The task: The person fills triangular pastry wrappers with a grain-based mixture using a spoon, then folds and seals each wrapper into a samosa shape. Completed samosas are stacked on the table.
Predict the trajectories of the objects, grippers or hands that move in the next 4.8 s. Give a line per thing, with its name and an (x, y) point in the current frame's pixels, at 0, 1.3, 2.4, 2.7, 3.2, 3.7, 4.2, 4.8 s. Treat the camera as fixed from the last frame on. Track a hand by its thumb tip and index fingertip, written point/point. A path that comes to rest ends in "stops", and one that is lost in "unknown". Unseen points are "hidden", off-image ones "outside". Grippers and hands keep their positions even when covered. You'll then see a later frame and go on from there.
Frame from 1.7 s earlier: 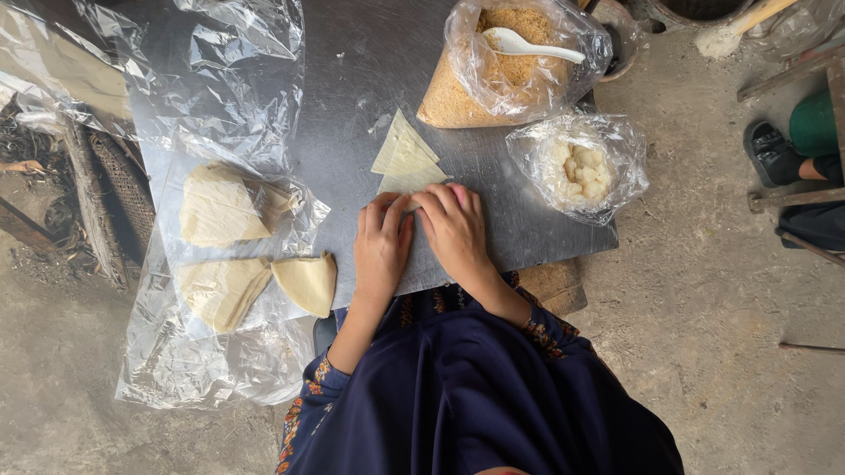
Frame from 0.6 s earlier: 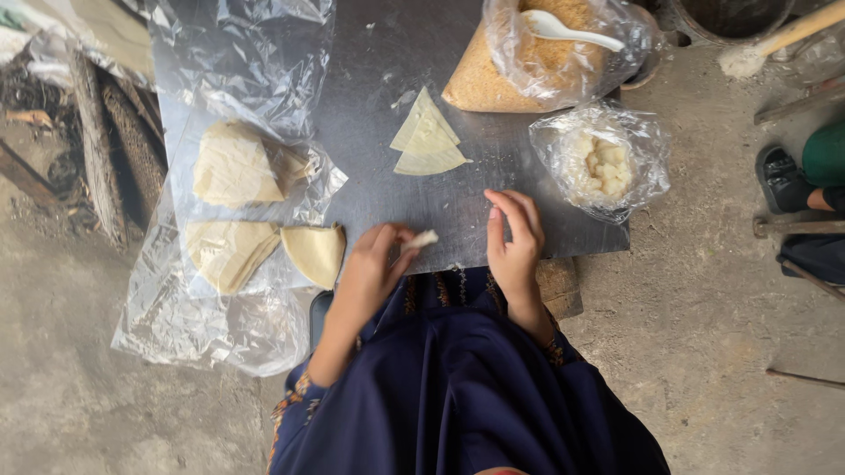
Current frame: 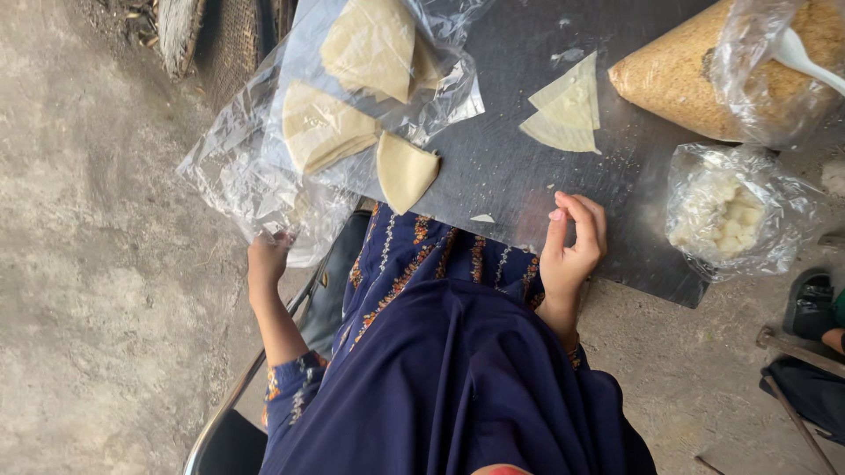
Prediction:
white plastic spoon: (808, 65) (817, 64) (837, 110) (830, 118) (604, 154) (593, 158) stops
left hand: (297, 224)/(283, 221) (533, 138)/(544, 124) (535, 139)/(540, 133) stops
right hand: (560, 208)/(561, 196) (839, 89)/outside (837, 142)/outside (834, 168)/outside (625, 192)/(631, 179) (604, 190)/(613, 182) stops

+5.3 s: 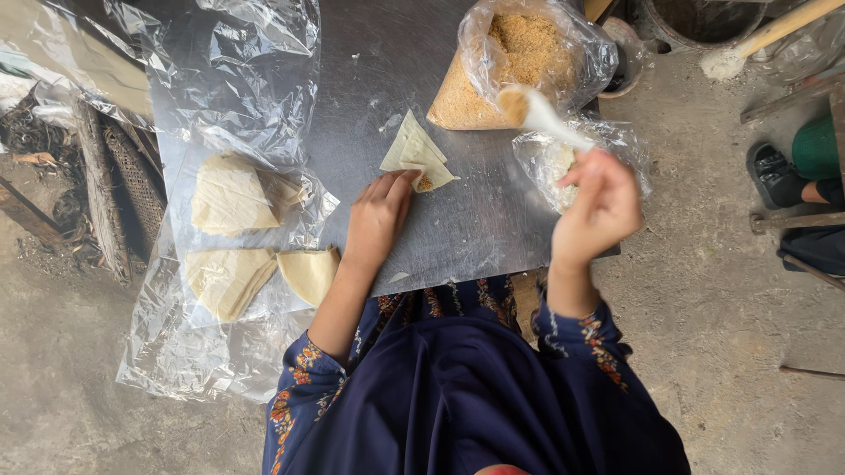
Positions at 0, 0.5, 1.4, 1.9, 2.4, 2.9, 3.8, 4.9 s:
white plastic spoon: (551, 123) (534, 56) stops
triangular pastry wrapper: (424, 166) (424, 166) (415, 168) (417, 171) (415, 174) (415, 177) (412, 175) (407, 171)
right hand: (594, 163)/(592, 152) (595, 89)/(632, 43) (433, 186)/(432, 169) (428, 199)/(423, 174) (426, 192)/(425, 184) (423, 186)/(423, 181) (419, 192)/(419, 183) (415, 187)/(413, 173)

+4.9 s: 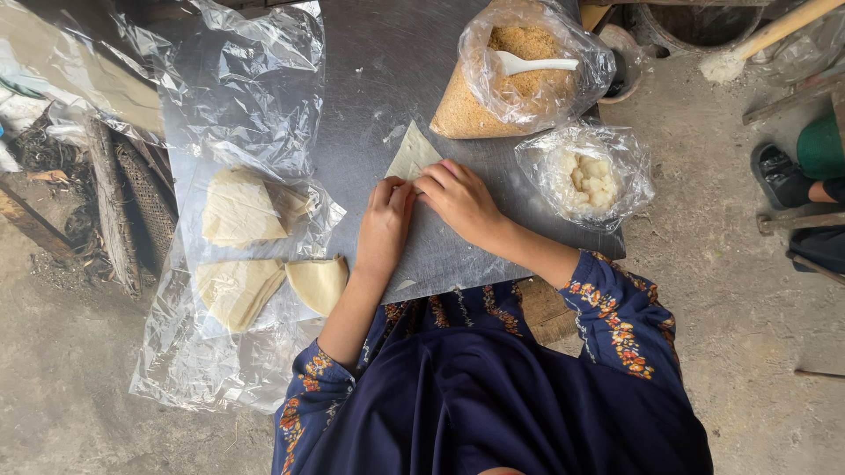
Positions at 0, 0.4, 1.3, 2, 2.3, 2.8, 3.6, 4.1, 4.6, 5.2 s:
white plastic spoon: (533, 65) (533, 65) (533, 65) (533, 65) (533, 65) (533, 65) (536, 67) (550, 74) (571, 115) (444, 159)
triangular pastry wrapper: (412, 181) (411, 180) (410, 179) (412, 176) (413, 178) (390, 267) hidden hidden hidden hidden
left hand: (412, 196)/(409, 183) (411, 198)/(407, 177) (410, 199)/(405, 170) (408, 197)/(403, 163) (414, 194)/(406, 177) (383, 286)/(376, 267) (289, 342)/(292, 349) (358, 350)/(360, 352) (403, 211)/(396, 197) (398, 167)/(393, 159)
right hand: (421, 196)/(418, 182) (420, 192)/(416, 179) (421, 182)/(414, 168) (427, 174)/(413, 150) (440, 169)/(425, 150) (521, 136)/(520, 116) (571, 68)/(561, 60) (592, 70)/(576, 67) (618, 121)/(604, 116) (480, 167)/(466, 155)

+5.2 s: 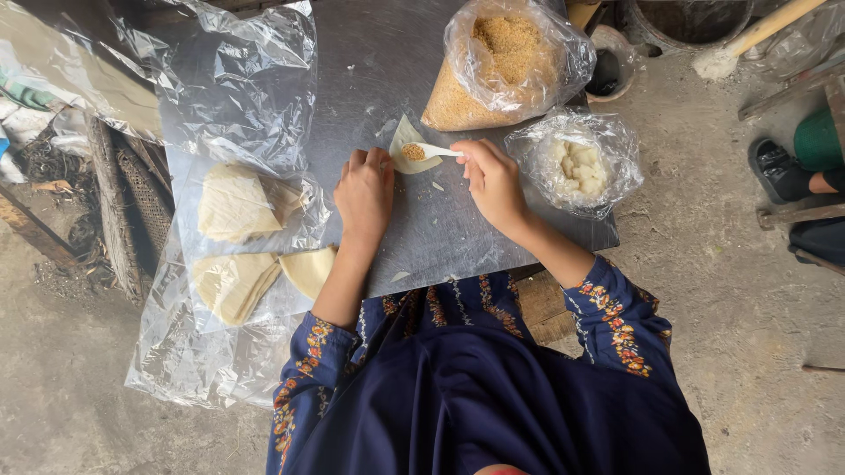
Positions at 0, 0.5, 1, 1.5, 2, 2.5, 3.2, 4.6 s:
white plastic spoon: (434, 150) (432, 152) (440, 142) (565, 41) (526, 52) stops
left hand: (390, 160)/(385, 152) (386, 163)/(380, 150) (400, 158)/(395, 144) (402, 166)/(409, 152) (409, 175)/(412, 155) (408, 169)/(408, 161) (399, 181)/(409, 162) (410, 179)/(408, 171)
right hand: (470, 157)/(456, 146) (470, 167)/(455, 152) (477, 151)/(468, 140) (609, 44)/(597, 34) (490, 128)/(487, 114) (436, 168)/(444, 158) (427, 178)/(420, 160) (425, 177)/(424, 173)

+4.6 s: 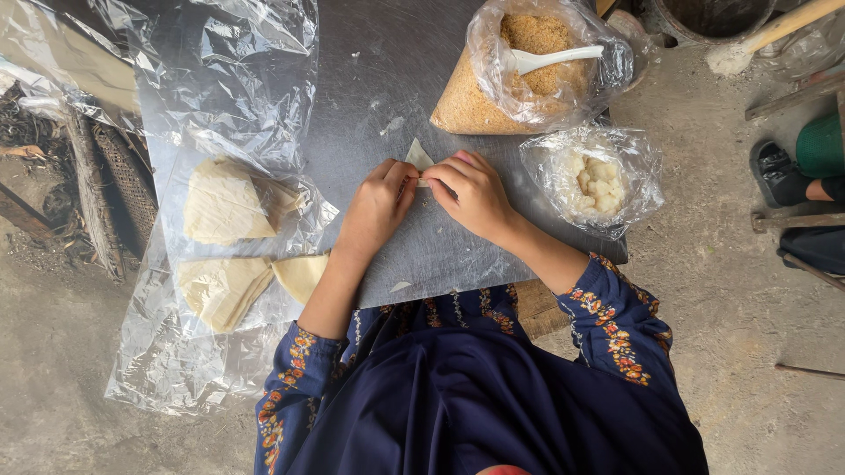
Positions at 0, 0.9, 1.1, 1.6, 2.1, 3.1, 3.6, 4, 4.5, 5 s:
triangular pastry wrapper: (420, 165) (422, 169) (421, 166) (419, 162) (417, 157) (412, 154) (410, 150) (408, 148) (417, 147) (416, 159)
left hand: (415, 181)/(414, 173) (417, 188)/(418, 170) (417, 181)/(417, 168) (418, 176)/(414, 168) (410, 177)/(410, 166) (404, 174)/(406, 144) (407, 169)/(406, 141) (407, 170)/(406, 142) (415, 168)/(410, 143) (410, 169)/(398, 159)
right hand: (431, 179)/(430, 175) (430, 168)/(431, 161) (427, 182)/(430, 166) (426, 167)/(427, 161) (426, 170)/(421, 160) (420, 163)/(418, 146) (421, 155)/(416, 138) (421, 153)/(414, 134) (439, 147)/(431, 120) (451, 151)/(434, 125)

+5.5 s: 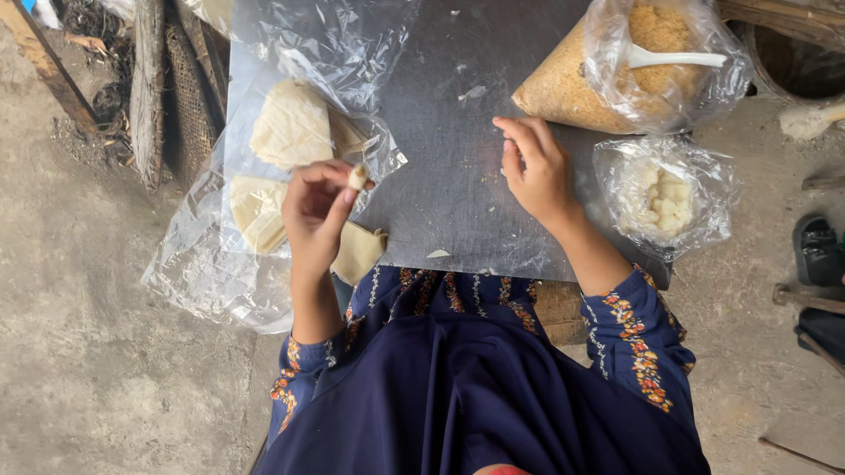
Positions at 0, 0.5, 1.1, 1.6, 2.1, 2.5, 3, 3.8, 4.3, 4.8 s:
small stack of pastry wrappers: (358, 252) (358, 252) (349, 246) (399, 217) (414, 217) (389, 221) stops
triangular pastry wrapper: hidden hidden hidden hidden (484, 189) (510, 195) (454, 226) (457, 233) (456, 243) (497, 107)
thin triangular pastry wrapper: hidden hidden hidden hidden hidden hidden hidden hidden (428, 221) (362, 216)
left hand: (357, 192)/(347, 178) (315, 294)/(311, 290) (349, 282)/(359, 269) (413, 234)/(418, 231) (389, 223)/(393, 221) (362, 232)/(347, 217) (439, 238)/(436, 225) (441, 241)/(445, 238) (395, 215)/(409, 221) (329, 212)/(348, 209)
right hand: (511, 140)/(501, 119) (527, 138)/(518, 118) (482, 227)/(475, 220) (423, 242)/(424, 217) (517, 183)/(506, 183) (522, 200)/(516, 196) (456, 238)/(449, 228) (455, 236)/(457, 230) (465, 252)/(471, 252) (497, 112)/(500, 109)

